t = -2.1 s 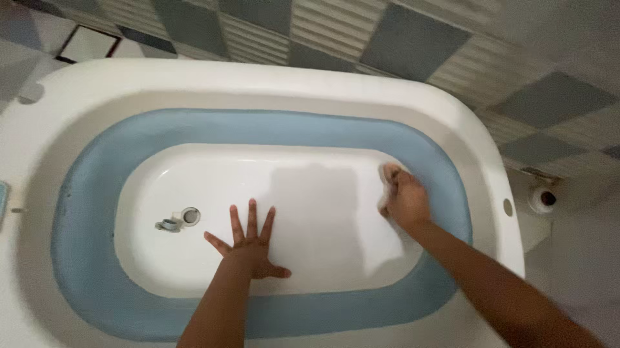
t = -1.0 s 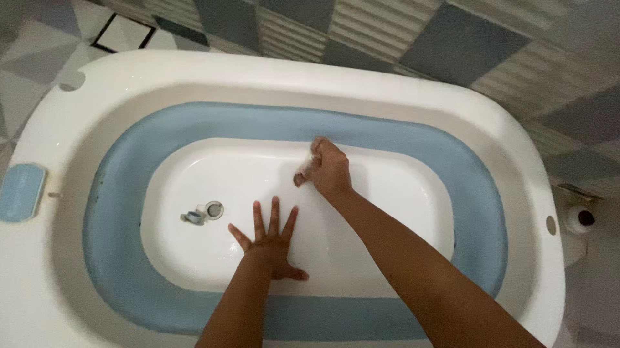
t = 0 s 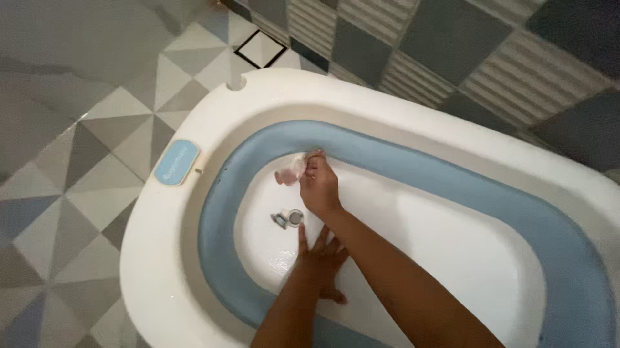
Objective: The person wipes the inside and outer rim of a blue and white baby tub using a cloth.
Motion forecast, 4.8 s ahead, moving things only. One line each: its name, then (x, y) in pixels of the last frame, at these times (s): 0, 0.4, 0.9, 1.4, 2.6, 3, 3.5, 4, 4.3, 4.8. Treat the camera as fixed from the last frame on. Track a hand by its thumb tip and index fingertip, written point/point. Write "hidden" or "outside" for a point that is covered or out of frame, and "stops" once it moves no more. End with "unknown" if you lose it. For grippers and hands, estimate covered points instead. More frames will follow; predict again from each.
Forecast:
small pinkish cloth: (294, 168) (332, 182) (325, 184) (296, 150) (252, 163) (260, 175) (250, 195) (262, 252) (234, 206) (259, 290)
left hand: (342, 309)/(350, 242) (344, 311)/(360, 238) (288, 223)/(283, 191) (213, 173)/(178, 146) (210, 169)/(174, 144) (210, 168)/(174, 145) (207, 167)/(171, 143) (211, 166)/(173, 140) (190, 240)/(95, 222) (188, 257)/(123, 261)
right hand: (302, 174)/(308, 162) (360, 183)/(372, 163) (324, 192)/(317, 175) (294, 170)/(297, 143) (257, 171)/(250, 158) (265, 184)/(252, 176) (254, 200)/(244, 191) (265, 260)/(254, 256) (245, 216)/(233, 206) (276, 278)/(255, 287)

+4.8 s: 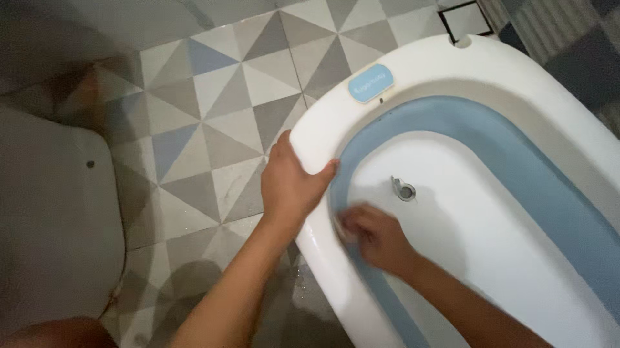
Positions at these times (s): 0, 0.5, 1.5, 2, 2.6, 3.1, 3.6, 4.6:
small pinkish cloth: (348, 227) (359, 242) (410, 344) (396, 285) outside outside outside outside
left hand: (336, 163)/(290, 132) (337, 164)/(290, 131) (342, 169)/(303, 140) (367, 221)/(353, 152) (329, 325)/(369, 302) (331, 339)/(368, 300) (330, 347)/(379, 301) outside/(476, 335)
right hand: (366, 229)/(347, 222) (372, 244)/(362, 237) outside (389, 292)/(386, 275) outside outside outside outside

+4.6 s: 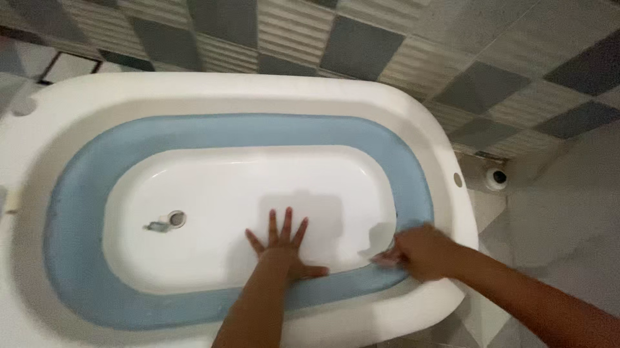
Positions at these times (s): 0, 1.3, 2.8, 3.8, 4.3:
small pinkish cloth: (387, 258) (425, 224) (384, 163) (393, 200) (397, 215)
left hand: (325, 277)/(303, 220) (315, 263)/(300, 215) stops
right hand: (388, 265)/(388, 268) (417, 259)/(415, 242) (390, 183)/(385, 180) (407, 223)/(402, 214) (397, 231)/(400, 222)

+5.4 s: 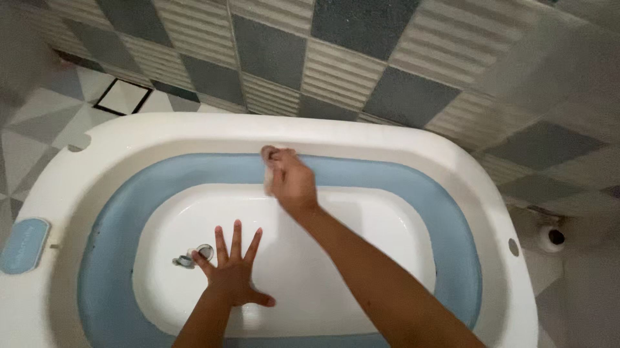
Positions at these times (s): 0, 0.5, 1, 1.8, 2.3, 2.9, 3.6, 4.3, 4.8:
small pinkish cloth: (270, 170) (376, 176) (321, 171) (233, 172) (327, 187) (234, 160) (212, 191) (196, 189) (172, 189)
left hand: (274, 311)/(259, 232) (273, 312)/(259, 232) (274, 312)/(259, 232) (274, 311)/(261, 229) (273, 312)/(260, 231) (269, 310)/(262, 229) (259, 282)/(254, 220) (234, 273)/(192, 219) (231, 274)/(193, 221)
right hand: (281, 162)/(278, 153) (397, 164)/(388, 165) (322, 171)/(317, 163) (245, 178)/(237, 171) (332, 186)/(328, 185) (248, 174)/(239, 170) (226, 195)/(212, 185) (216, 196)/(207, 189) (200, 194)/(191, 188)

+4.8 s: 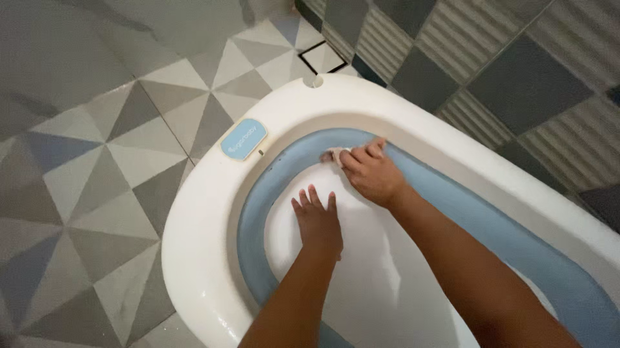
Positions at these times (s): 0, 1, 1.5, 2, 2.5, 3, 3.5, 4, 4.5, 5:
small pinkish cloth: (335, 156) (346, 178) (350, 127) (337, 128) (482, 187) (378, 118) (455, 170) (528, 207) (395, 124) (587, 291)
left hand: (334, 258)/(330, 191) (335, 258)/(334, 190) (330, 246)/(333, 185) (332, 230)/(334, 187) (334, 262)/(338, 189) (338, 264)/(342, 189) (336, 265)/(340, 189) (339, 268)/(341, 191) stops
right hand: (354, 174)/(350, 164) (357, 194)/(346, 179) (370, 151)/(362, 131) (352, 150)/(345, 124) (486, 199)/(506, 170) (362, 135)/(392, 92) (439, 171)/(462, 170) (504, 211)/(541, 187) (403, 150)/(397, 114) (575, 306)/(552, 264)

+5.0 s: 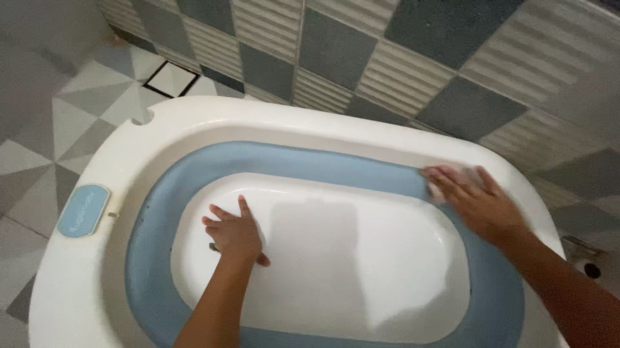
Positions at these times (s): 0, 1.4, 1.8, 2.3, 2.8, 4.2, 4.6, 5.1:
small pinkish cloth: (446, 184) (461, 167) (384, 150) (369, 141) (513, 199) (487, 193) (460, 167) (556, 330)
left hand: (267, 267)/(237, 195) (351, 136)/(333, 116) (341, 128)/(330, 116) (343, 127)/(332, 115) (341, 124)/(329, 114) (406, 149)/(383, 126) (403, 153)/(379, 131) (400, 151)/(372, 127)
right hand: (444, 198)/(418, 176) (453, 168)/(471, 142) (386, 161)/(399, 128) (356, 154)/(376, 132) (501, 203)/(538, 182) (489, 203)/(503, 190) (453, 178)/(486, 150) (540, 321)/(557, 343)

